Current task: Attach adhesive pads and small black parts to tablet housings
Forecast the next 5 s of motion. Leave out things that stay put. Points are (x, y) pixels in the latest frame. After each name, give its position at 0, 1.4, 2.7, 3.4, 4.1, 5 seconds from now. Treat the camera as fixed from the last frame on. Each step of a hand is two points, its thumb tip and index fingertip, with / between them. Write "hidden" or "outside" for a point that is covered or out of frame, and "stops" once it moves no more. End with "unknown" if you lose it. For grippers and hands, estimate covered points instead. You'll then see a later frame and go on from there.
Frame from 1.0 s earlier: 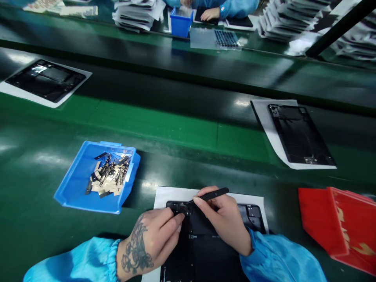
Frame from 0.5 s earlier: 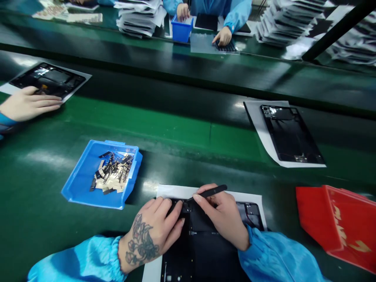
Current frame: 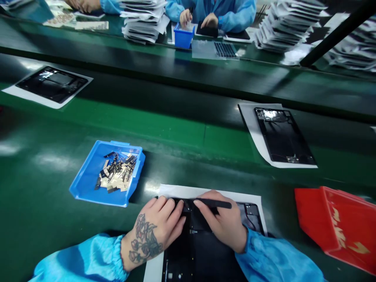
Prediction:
black tweezers: (211, 203) (216, 195) (220, 197) (211, 202) (211, 203) (206, 220)
left hand: (183, 217)/(183, 202) (185, 221)/(184, 202) (187, 224)/(193, 203) (177, 216)/(185, 202) (182, 220)/(190, 203) (180, 218)/(187, 212)
right hand: (200, 199)/(199, 200) (202, 195)/(203, 195) (207, 194)/(208, 195) (200, 201)/(199, 199) (200, 201)/(198, 199) (195, 213)/(188, 212)

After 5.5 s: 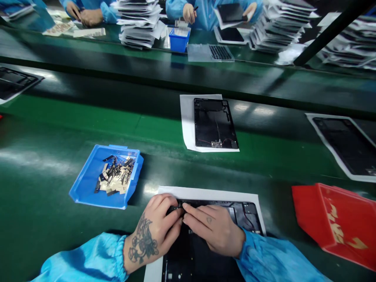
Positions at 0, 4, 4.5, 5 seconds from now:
left hand: (178, 218)/(184, 212) (111, 182)/(113, 184) (92, 171)/(103, 170) (140, 198)/(150, 187)

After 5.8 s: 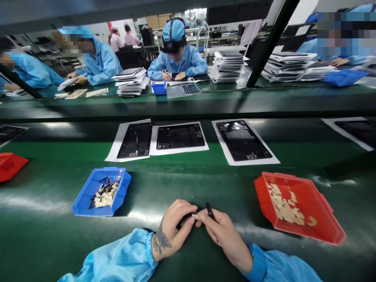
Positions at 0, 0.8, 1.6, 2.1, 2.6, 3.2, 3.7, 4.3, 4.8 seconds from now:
left hand: (191, 218)/(197, 208) (192, 210)/(192, 209) (195, 215)/(192, 218) (179, 191)/(179, 197) (296, 207)/(308, 203) (188, 191)/(190, 195) (190, 215)/(189, 219) (191, 213)/(191, 220) (191, 219)/(193, 225)

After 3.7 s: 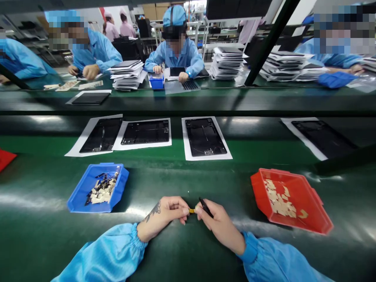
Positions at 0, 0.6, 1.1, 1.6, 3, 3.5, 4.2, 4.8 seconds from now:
black tweezers: (206, 208) (206, 209) (205, 212) (205, 216) (236, 190) (193, 140) (208, 170) (235, 225)
black tablet housing on white sheet: (204, 136) (204, 136) (204, 136) (204, 136) (204, 136) (169, 137) (172, 136) (193, 219)
small black flex part with yellow adhesive: (192, 211) (191, 209) (191, 215) (191, 216) (178, 231) (176, 234) (176, 234) (168, 203)
left hand: (190, 210)/(189, 213) (191, 208)/(191, 215) (190, 214)/(192, 219) (191, 216)/(191, 222) (176, 231)/(175, 235) (173, 234)/(174, 235) (173, 234)/(174, 235) (164, 273)/outside
right hand: (196, 206)/(200, 219) (195, 208)/(195, 214) (194, 210)/(196, 224) (195, 212)/(198, 225) (228, 187)/(228, 187) (191, 143)/(196, 145) (192, 140)/(196, 141) (228, 222)/(233, 230)

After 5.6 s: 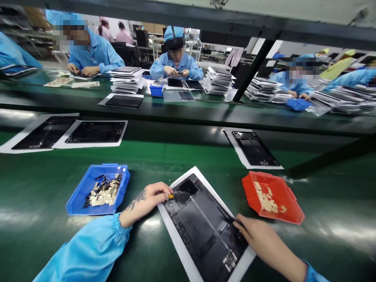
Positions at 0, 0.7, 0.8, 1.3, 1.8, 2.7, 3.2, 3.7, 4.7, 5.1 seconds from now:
black tweezers: (230, 219) (215, 204) (221, 206) (226, 201) (227, 210) (218, 245) (221, 245) (206, 218) (191, 191) (189, 193)
black tablet housing on white sheet: (206, 227) (198, 245) (199, 246) (196, 250) stops
small black flex part with yellow adhesive: (171, 197) (138, 255) (138, 243) (184, 203) (187, 206) (189, 211) (190, 215) (184, 209) (175, 201) (171, 204)
left hand: (169, 195)/(169, 199) (135, 253)/(133, 262) (135, 240)/(135, 249) (182, 202)/(183, 204) (186, 204)/(187, 191) (184, 210)/(186, 184) (184, 216)/(191, 191) (167, 202)/(170, 194) (162, 223)/(174, 219) (166, 218)/(174, 213)
right hand: (235, 222)/(239, 230) (213, 203)/(216, 207) (216, 202)/(219, 206) (223, 185)/(208, 202) (212, 208)/(207, 198) (208, 237)/(200, 230) (211, 236)/(200, 230) unknown

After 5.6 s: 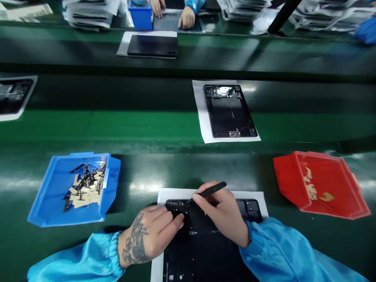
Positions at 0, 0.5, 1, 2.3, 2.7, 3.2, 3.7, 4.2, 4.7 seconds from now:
black tweezers: (207, 192) (206, 192) (207, 191) (206, 193) (207, 198) (215, 198) (216, 196) (214, 194) (213, 207)
left hand: (179, 222)/(184, 216) (179, 220)/(184, 215) (177, 221)/(184, 215) (178, 218)/(182, 204) stops
right hand: (195, 194)/(197, 195) (195, 195)/(197, 195) (195, 195)/(197, 195) (194, 196)/(196, 197) (194, 197)/(198, 201) (199, 198)/(203, 199) (200, 196)/(204, 196) (200, 194)/(203, 195) (199, 202)/(200, 204)

